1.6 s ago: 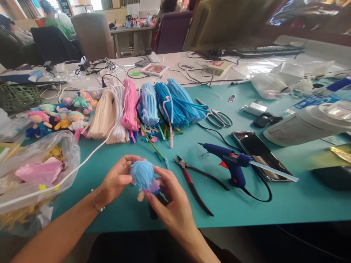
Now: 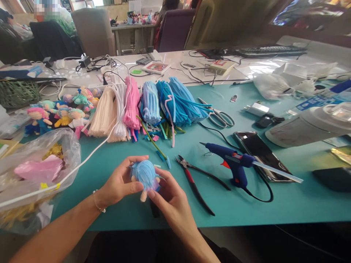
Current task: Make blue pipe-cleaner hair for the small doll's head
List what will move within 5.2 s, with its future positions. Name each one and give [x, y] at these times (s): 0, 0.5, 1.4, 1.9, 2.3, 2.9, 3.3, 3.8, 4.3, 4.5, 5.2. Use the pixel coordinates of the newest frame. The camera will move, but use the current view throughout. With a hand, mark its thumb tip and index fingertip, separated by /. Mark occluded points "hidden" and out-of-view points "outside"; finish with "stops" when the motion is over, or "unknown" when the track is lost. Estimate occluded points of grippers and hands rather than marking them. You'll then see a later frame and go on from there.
small pipe-cleaner doll with blue hair: [148, 180] [147, 181] [145, 183] [144, 180] [143, 179] [144, 174] [142, 173] [141, 172] [141, 172] [140, 174] [145, 178]
left hand: [143, 186]/[145, 160] [146, 192]/[145, 165] [147, 193]/[145, 165] [141, 186]/[145, 165] [143, 186]/[145, 167] [140, 168]/[141, 159] [141, 166]/[140, 160] [139, 169]/[138, 161] [138, 171]/[138, 163] [138, 171]/[138, 162] [142, 174]/[143, 160]
right hand: [149, 187]/[149, 168] [152, 188]/[147, 189] [156, 183]/[157, 190] [149, 182]/[156, 181] [149, 182]/[158, 180] [151, 175]/[149, 176] [145, 174]/[144, 183] [144, 173]/[143, 186] [145, 176]/[146, 187] [143, 180]/[147, 189] [151, 178]/[153, 181]

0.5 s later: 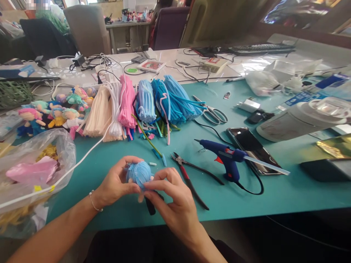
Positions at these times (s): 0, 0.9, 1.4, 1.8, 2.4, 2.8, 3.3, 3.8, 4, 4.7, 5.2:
small pipe-cleaner doll with blue hair: [142, 179] [140, 181] [140, 177] [138, 177] [140, 172] [138, 171] [136, 170] [136, 170] [136, 172] [141, 176] [141, 180]
left hand: [141, 189]/[141, 163] [142, 190]/[140, 163] [137, 184]/[140, 163] [139, 184]/[140, 165] [135, 166]/[137, 158] [137, 164]/[136, 158] [135, 167]/[134, 159] [134, 169]/[134, 161] [134, 169]/[134, 160] [137, 171]/[139, 158] [137, 168]/[135, 156]
right hand: [147, 185]/[142, 187] [151, 180]/[152, 187] [144, 179]/[151, 178] [144, 179]/[153, 177] [146, 172]/[144, 174] [140, 171]/[140, 181] [140, 171]/[139, 183] [141, 174]/[141, 185] [139, 178]/[142, 186] [147, 175]/[148, 178] [148, 172]/[147, 177]

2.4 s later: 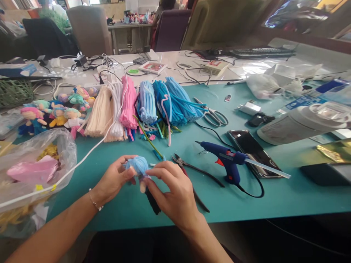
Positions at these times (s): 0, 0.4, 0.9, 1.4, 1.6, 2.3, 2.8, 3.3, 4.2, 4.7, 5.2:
small pipe-cleaner doll with blue hair: [141, 173] [139, 172] [137, 171] [137, 171] [137, 173] [142, 177] [142, 181] [139, 181] stops
left hand: [136, 167]/[138, 159] [138, 165]/[137, 159] [136, 168]/[135, 160] [135, 170]/[135, 162] [135, 169]/[134, 161] [139, 172]/[140, 159] [138, 169]/[136, 157] [140, 178]/[136, 153] [142, 179]/[137, 153] stops
right hand: [148, 173]/[145, 175] [141, 172]/[141, 182] [141, 172]/[140, 185] [142, 175]/[142, 186] [140, 179]/[143, 187] [148, 176]/[149, 180] [149, 173]/[148, 178] [147, 174]/[147, 180] [150, 172]/[150, 171] [147, 176]/[148, 169] [145, 177]/[147, 170]

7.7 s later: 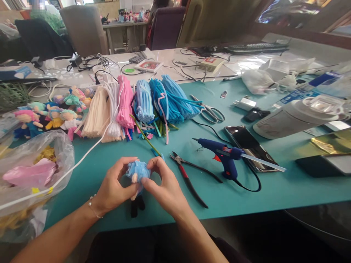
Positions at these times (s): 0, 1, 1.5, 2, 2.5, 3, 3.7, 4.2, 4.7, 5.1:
small pipe-cleaner doll with blue hair: [138, 179] [138, 180] [129, 169] [122, 162] [126, 162] [129, 165] [130, 165] [130, 166] stops
left hand: [140, 182]/[137, 161] [140, 182]/[138, 162] [127, 161]/[123, 145] [119, 152]/[118, 141] [123, 156]/[117, 141] [132, 164]/[123, 147] [133, 166]/[124, 150] [133, 167]/[125, 150] [134, 169]/[127, 152] [134, 169]/[127, 152]
right hand: [145, 179]/[148, 170] [145, 176]/[149, 170] [145, 149]/[144, 153] [145, 140]/[153, 155] [136, 150]/[134, 144] [131, 157]/[127, 146] [132, 161]/[127, 148] [133, 161]/[128, 150] [133, 160]/[131, 151] [134, 159]/[130, 152]

